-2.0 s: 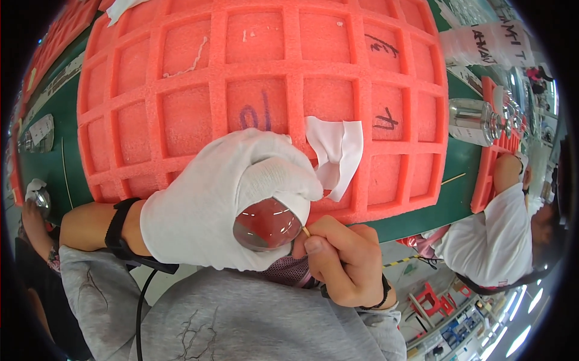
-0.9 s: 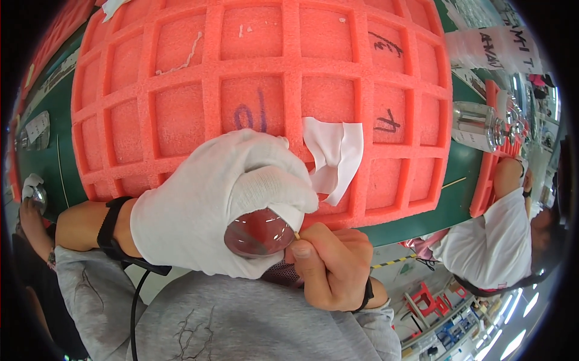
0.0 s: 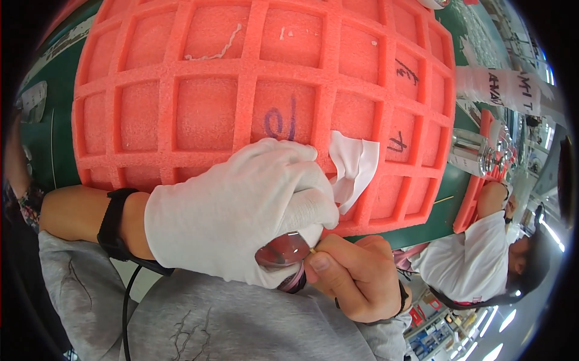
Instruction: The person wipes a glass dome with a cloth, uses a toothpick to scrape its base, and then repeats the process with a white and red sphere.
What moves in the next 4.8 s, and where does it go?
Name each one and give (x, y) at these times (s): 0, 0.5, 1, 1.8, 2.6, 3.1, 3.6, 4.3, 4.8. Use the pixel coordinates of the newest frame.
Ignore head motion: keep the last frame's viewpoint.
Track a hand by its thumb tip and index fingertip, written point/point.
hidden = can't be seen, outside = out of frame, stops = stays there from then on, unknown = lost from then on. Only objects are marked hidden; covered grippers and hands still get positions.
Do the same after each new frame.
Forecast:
white sphere with clear glass dome: (289, 244) (284, 249) (284, 235) (288, 249) (289, 244) (294, 247) (297, 248) (295, 249) (293, 255)
thin wooden pick: (312, 251) (304, 250) (302, 237) hidden (395, 273) (364, 287) (360, 275) (365, 276) (345, 292)
left hand: (287, 254)/(328, 225) (287, 253)/(320, 228) (280, 255)/(336, 202) (284, 260)/(334, 218) (282, 256)/(317, 218) (289, 253)/(304, 227) (289, 256)/(310, 226) (286, 254)/(309, 224) (291, 244)/(314, 229)
right hand: (311, 261)/(311, 271) (309, 257)/(311, 276) (316, 250)/(316, 258) (318, 281)/(312, 257) (387, 277)/(339, 259) (359, 289)/(332, 263) (350, 262)/(339, 247) (330, 262)/(335, 248) (302, 254)/(319, 252)

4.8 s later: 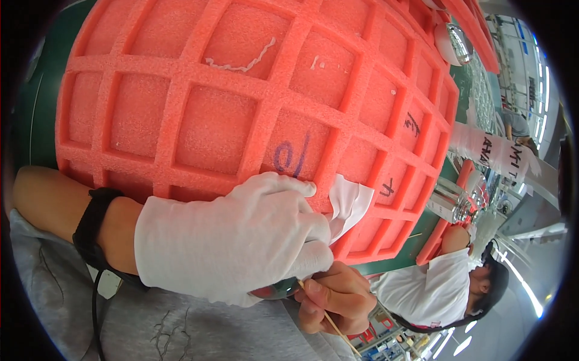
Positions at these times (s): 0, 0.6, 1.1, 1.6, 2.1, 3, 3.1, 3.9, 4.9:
white sphere with clear glass dome: (280, 281) (284, 278) (284, 281) (288, 281) (289, 269) (289, 270) (289, 270) (289, 285) (288, 286)
thin wooden pick: (329, 319) (341, 318) (335, 320) (338, 320) (352, 312) (354, 298) (364, 302) (341, 318) (336, 321)
left hand: (279, 269)/(304, 259) (279, 274)/(290, 264) (279, 275)/(301, 261) (271, 275)/(303, 258) (279, 275)/(305, 259) (282, 275)/(307, 256) stops
right hand: (291, 281)/(310, 283) (302, 286)/(316, 285) (307, 283)/(317, 279) (309, 282)/(316, 277) (315, 279)/(319, 275) (319, 265)/(321, 259) (322, 264)/(321, 256) (305, 280)/(315, 276) (289, 278)/(304, 270)

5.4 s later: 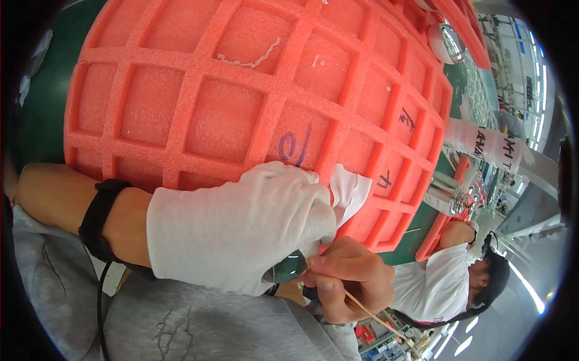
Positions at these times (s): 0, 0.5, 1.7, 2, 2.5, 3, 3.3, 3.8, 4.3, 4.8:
white sphere with clear glass dome: (290, 262) (288, 260) (287, 257) (289, 259) (288, 259) (286, 261) (286, 260) (287, 260) (289, 261) (278, 251)
thin wooden pick: (357, 302) (355, 297) (337, 299) (340, 301) (340, 293) (346, 288) (351, 294) (366, 302) (391, 312) (355, 284)
left hand: (286, 262)/(285, 249) (276, 268)/(289, 239) (276, 260)/(306, 221) (275, 264)/(302, 220) (266, 262)/(297, 218) (268, 256)/(301, 220) (265, 257)/(299, 218) (270, 258)/(317, 210) (273, 254)/(303, 215) (260, 251)/(310, 221)
right hand: (318, 273)/(322, 259) (292, 259)/(302, 247) (305, 259)/(319, 257) (311, 259)/(322, 260) (299, 263)/(318, 259) (304, 263)/(322, 257) (318, 277)/(333, 260) (338, 293)/(355, 266) (386, 297)/(385, 273) (338, 261)/(340, 245)

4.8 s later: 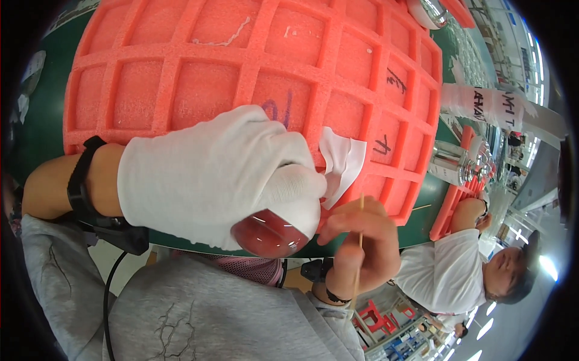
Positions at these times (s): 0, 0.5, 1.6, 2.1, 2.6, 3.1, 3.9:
white sphere with clear glass dome: (276, 227) (265, 226) (261, 226) (261, 226) (262, 227) (257, 227) (265, 232)
thin wooden pick: (359, 256) (351, 252) (343, 252) (353, 247) (378, 244) (367, 263) (352, 287)
left hand: (259, 229)/(306, 192) (233, 243)/(302, 195) (237, 237)/(280, 196) (239, 242)/(276, 202) (243, 244)/(287, 201) (251, 242)/(270, 222) (249, 251)/(292, 218)
right hand: (338, 231)/(340, 214) (302, 229)/(318, 215) (302, 212)/(312, 203) (302, 201)/(315, 195) (342, 184)/(336, 181) (335, 209)/(345, 204) (348, 277)/(331, 239)

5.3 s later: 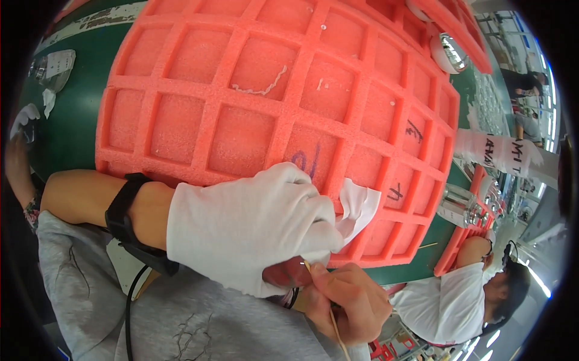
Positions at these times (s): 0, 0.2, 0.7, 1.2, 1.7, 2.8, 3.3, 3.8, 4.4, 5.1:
thin wooden pick: (331, 312) (349, 311) (332, 318) (339, 299) (369, 289) (340, 315) (334, 315) (337, 320) (337, 312) (351, 304)
left hand: (280, 273)/(318, 250) (289, 272)/(312, 257) (286, 275)/(317, 257) (287, 264)/(307, 245) (273, 278)/(326, 244) (280, 275)/(333, 243) (277, 264)/(339, 237) (283, 270)/(346, 234) (284, 248)/(299, 228) (272, 268)/(312, 242)
right hand: (318, 278)/(320, 270) (325, 284)/(327, 274) (324, 283)/(325, 284) (282, 288)/(326, 262) (336, 317)/(350, 285) (316, 288)/(324, 284) (306, 278)/(320, 279) (322, 287)/(329, 284) (321, 281)/(326, 276) (314, 268)/(323, 271)

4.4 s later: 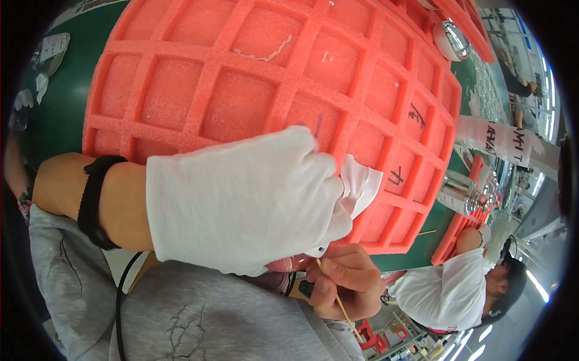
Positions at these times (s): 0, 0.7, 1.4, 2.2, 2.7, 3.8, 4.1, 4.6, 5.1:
thin wooden pick: (338, 300) (354, 290) (348, 284) (344, 292) (332, 294) (334, 296) (336, 276) (344, 292) (354, 287)
left hand: (281, 233)/(296, 210) (268, 254)/(310, 226) (273, 252)/(316, 223) (273, 254)/(320, 230) (274, 258)/(318, 233) (277, 256)/(320, 229) (287, 256)/(312, 233) (275, 259)/(317, 226) (275, 260)/(319, 228)
right hand: (321, 267)/(326, 261) (313, 253)/(324, 256) (299, 250)/(320, 248) (304, 255)/(319, 253) (291, 245)/(311, 251) (289, 248)/(310, 255) (298, 243)/(319, 242) (300, 254)/(317, 257) (303, 261)/(324, 257)

